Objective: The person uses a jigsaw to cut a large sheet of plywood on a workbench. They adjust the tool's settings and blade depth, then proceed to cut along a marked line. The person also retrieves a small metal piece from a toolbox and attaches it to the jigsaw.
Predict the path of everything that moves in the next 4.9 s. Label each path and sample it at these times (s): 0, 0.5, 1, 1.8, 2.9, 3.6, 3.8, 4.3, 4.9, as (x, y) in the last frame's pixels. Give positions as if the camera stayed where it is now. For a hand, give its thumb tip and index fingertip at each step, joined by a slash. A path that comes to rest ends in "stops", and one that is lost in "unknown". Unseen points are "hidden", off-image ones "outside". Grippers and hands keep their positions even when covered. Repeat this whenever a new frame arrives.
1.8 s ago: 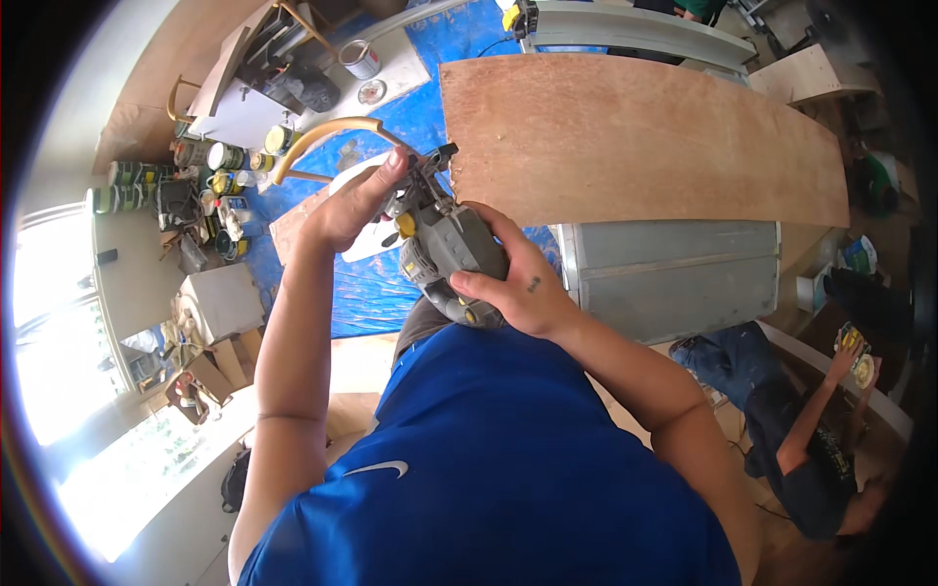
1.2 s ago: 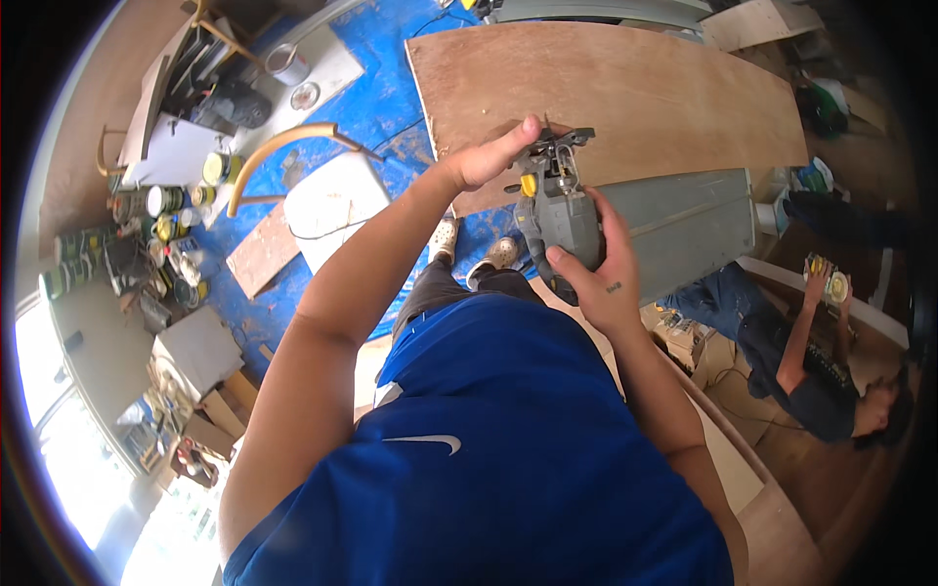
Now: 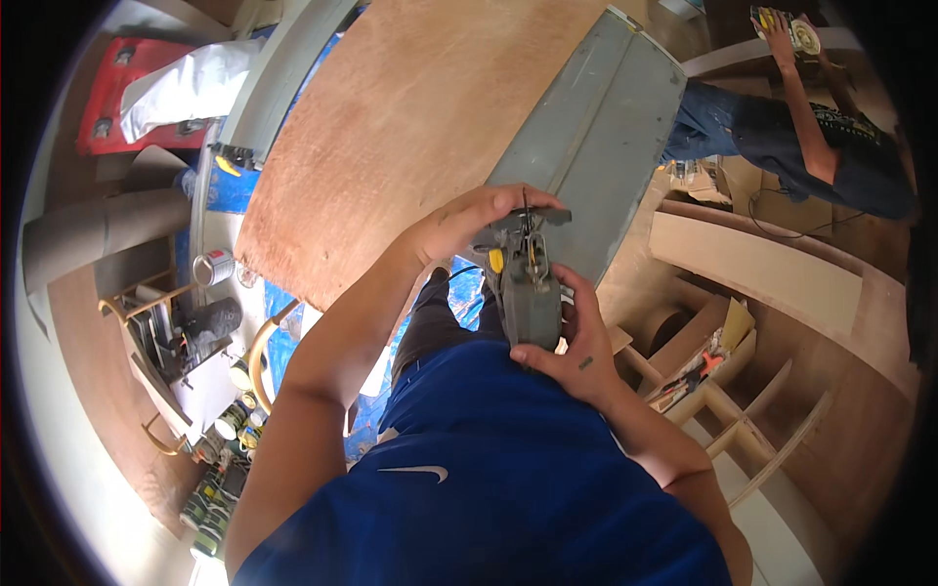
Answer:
left hand: (499, 190)/(555, 209) (478, 209)/(543, 212) (478, 208)/(542, 214) (479, 266)/(483, 199) (470, 240)/(480, 213) stops
right hand: (513, 349)/(550, 266) (500, 366)/(541, 275) (526, 303)/(569, 214) (537, 240)/(524, 207) (538, 233)/(524, 210) (535, 232)/(526, 207) (534, 233)/(525, 208) (541, 235)/(527, 208) (527, 230)/(522, 194)

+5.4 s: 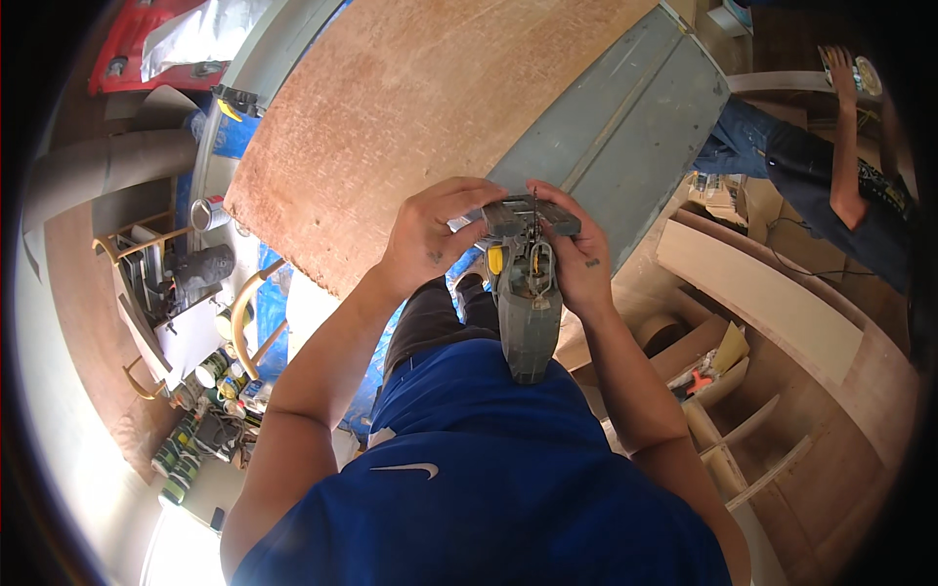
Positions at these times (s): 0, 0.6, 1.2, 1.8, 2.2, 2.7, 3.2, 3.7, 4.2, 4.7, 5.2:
left hand: (485, 224)/(498, 194) (484, 229)/(498, 199) (485, 219)/(499, 197) (483, 223)/(500, 197) (483, 224)/(500, 198) (486, 229)/(502, 200) (472, 240)/(492, 193) (475, 236)/(489, 199) (457, 239)/(466, 235) (475, 243)/(489, 240) (477, 241)/(496, 237)
right hand: (545, 224)/(531, 194) (533, 222)/(531, 185) (536, 223)/(532, 181) (531, 230)/(531, 190) (535, 228)/(530, 191) (542, 238)/(518, 207) (531, 222)/(515, 206) (522, 225)/(506, 208) (518, 224)/(501, 212) stops

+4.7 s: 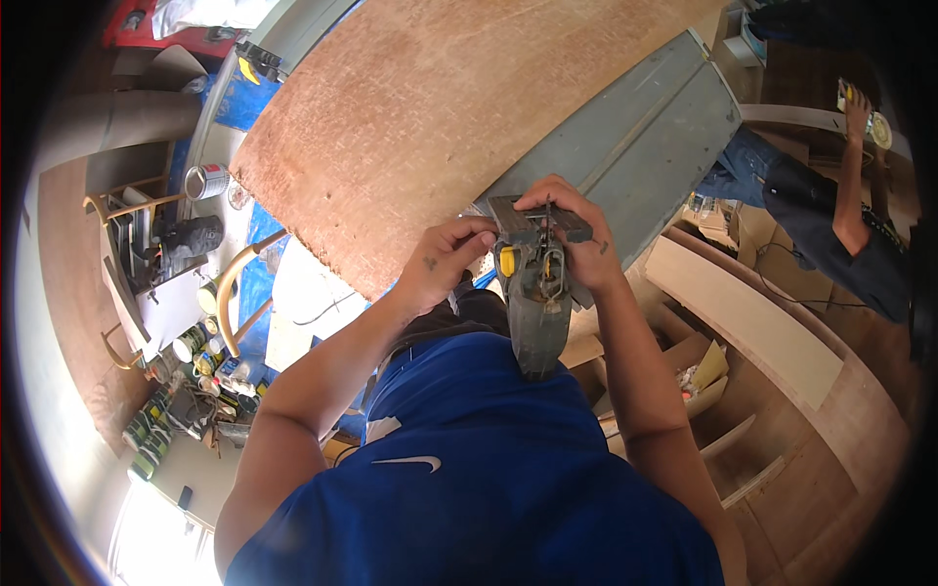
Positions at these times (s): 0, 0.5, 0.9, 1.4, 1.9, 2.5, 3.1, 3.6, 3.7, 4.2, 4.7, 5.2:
left hand: (487, 235)/(499, 234) (489, 233)/(505, 232) (495, 231)/(511, 226) (500, 235)/(504, 230) (500, 255)/(502, 223) (554, 331)/(512, 244) (553, 328)/(511, 244) (553, 291)/(521, 235) (554, 286)/(524, 233) (541, 299)/(513, 240) (547, 315)/(498, 235) (552, 327)/(496, 201)
right hand: (539, 223)/(521, 209) (537, 224)/(520, 208) (536, 224)/(520, 207) (543, 222)/(528, 206) (546, 209)/(528, 193) (563, 262)/(571, 204) (565, 245)/(561, 208) (558, 212)/(561, 184) (562, 210)/(568, 182) (527, 340)/(559, 251) (526, 348)/(559, 256) (574, 229)/(572, 190)

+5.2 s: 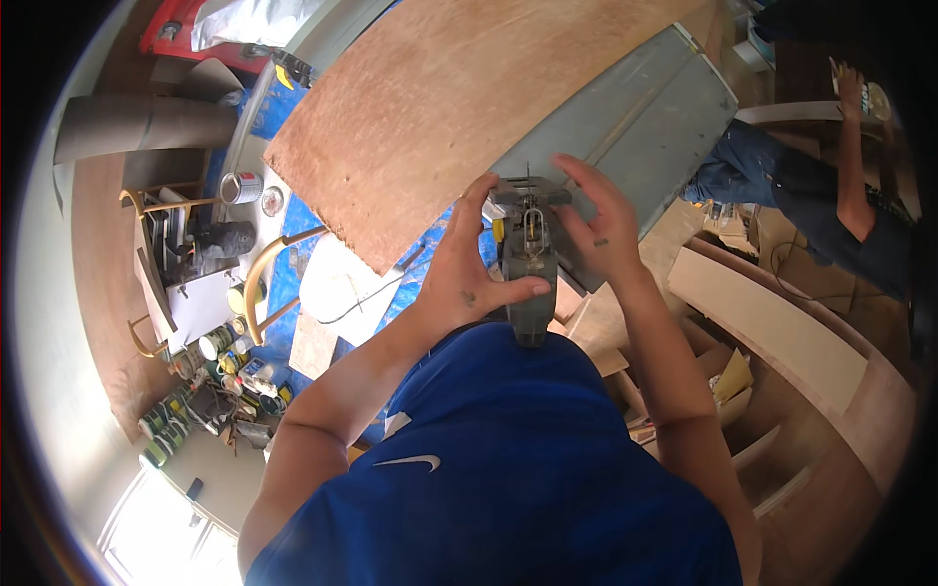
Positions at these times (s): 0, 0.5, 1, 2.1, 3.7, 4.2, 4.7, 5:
left hand: (545, 291)/(491, 177) (551, 297)/(490, 181) (530, 283)/(488, 193) (548, 268)/(478, 187) (525, 344)/(477, 221) (524, 336)/(477, 209) (528, 338)/(485, 206) (531, 335)/(485, 205)
right hand: (566, 204)/(559, 165) (573, 206)/(542, 178) (572, 205)/(539, 182) (589, 209)/(541, 182) (530, 240)/(520, 207) (526, 229)/(513, 195) (531, 223)/(506, 188) (534, 225)/(507, 187)

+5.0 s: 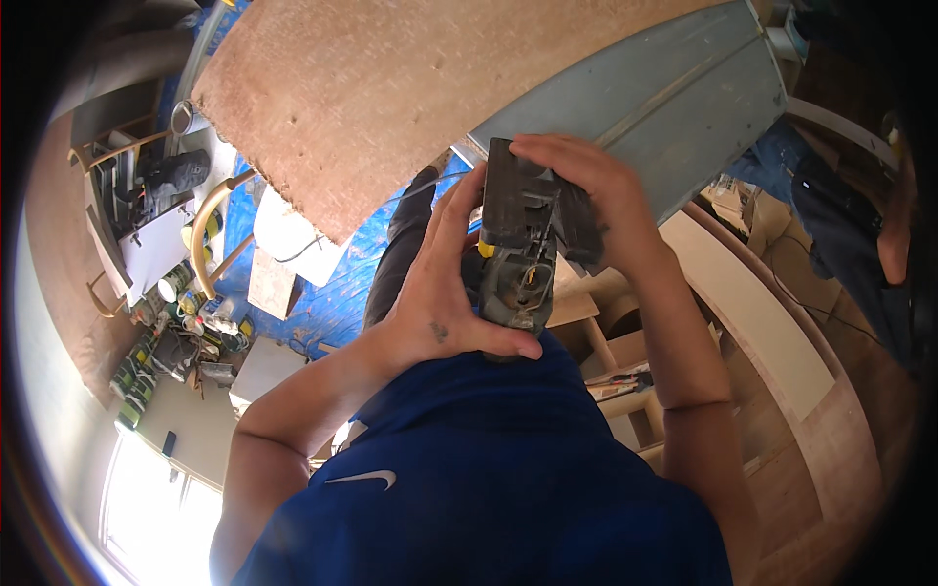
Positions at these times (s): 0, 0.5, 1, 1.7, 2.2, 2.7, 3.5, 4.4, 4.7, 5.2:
gray and yellow corded jigsaw: (523, 243) (526, 251) (533, 238) (538, 241) (536, 243) (533, 242) (537, 242) (561, 247) stops
left hand: (532, 360)/(483, 168) (550, 335)/(484, 159) (560, 303)/(482, 149) (562, 310)/(501, 183) (558, 308)/(502, 187) (553, 308)/(507, 191) (556, 312)/(513, 184) (562, 302)/(529, 191) (569, 311)/(524, 194) (578, 343)/(511, 186)
right hand: (545, 199)/(519, 149) (563, 183)/(518, 142) (554, 169)/(518, 133) (562, 180)/(517, 136) (551, 177)/(513, 136) (559, 173)/(512, 137) (558, 179)/(520, 134) (580, 187)/(542, 137) (583, 185)/(556, 142) (577, 177)/(573, 154)

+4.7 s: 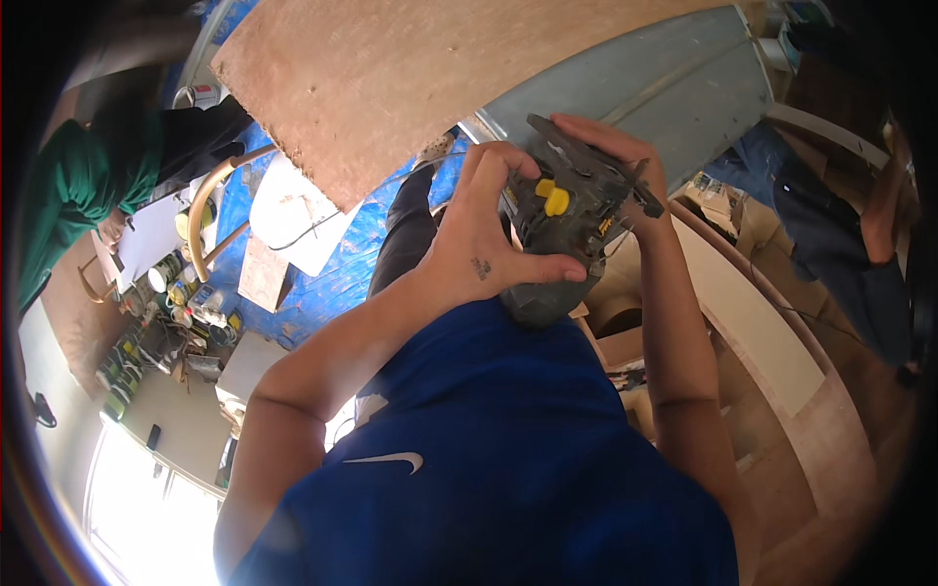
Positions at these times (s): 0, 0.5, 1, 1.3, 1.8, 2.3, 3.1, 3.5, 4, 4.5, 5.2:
gray and yellow corded jigsaw: (570, 217) (566, 212) (516, 179) (500, 177) (452, 330) (418, 356) (402, 268) (404, 217) (436, 68) (501, 22) (502, 28)
left hand: (572, 277)/(530, 167) (582, 306)/(519, 160) (539, 248)/(485, 149) (497, 254)/(485, 169) (397, 402)/(410, 313) (377, 426)/(367, 299) (348, 323)/(363, 231) (384, 157)/(377, 153) outside outside outside
right hand: (583, 166)/(560, 124) (579, 157)/(576, 135) (552, 132)/(546, 112) (554, 161)/(578, 110) (505, 348)/(507, 287) (477, 363)/(470, 325) (456, 304)/(461, 230) (454, 252)/(451, 208) (443, 161)/(446, 104) (470, 97)/(485, 61) (499, 97)/(505, 67)

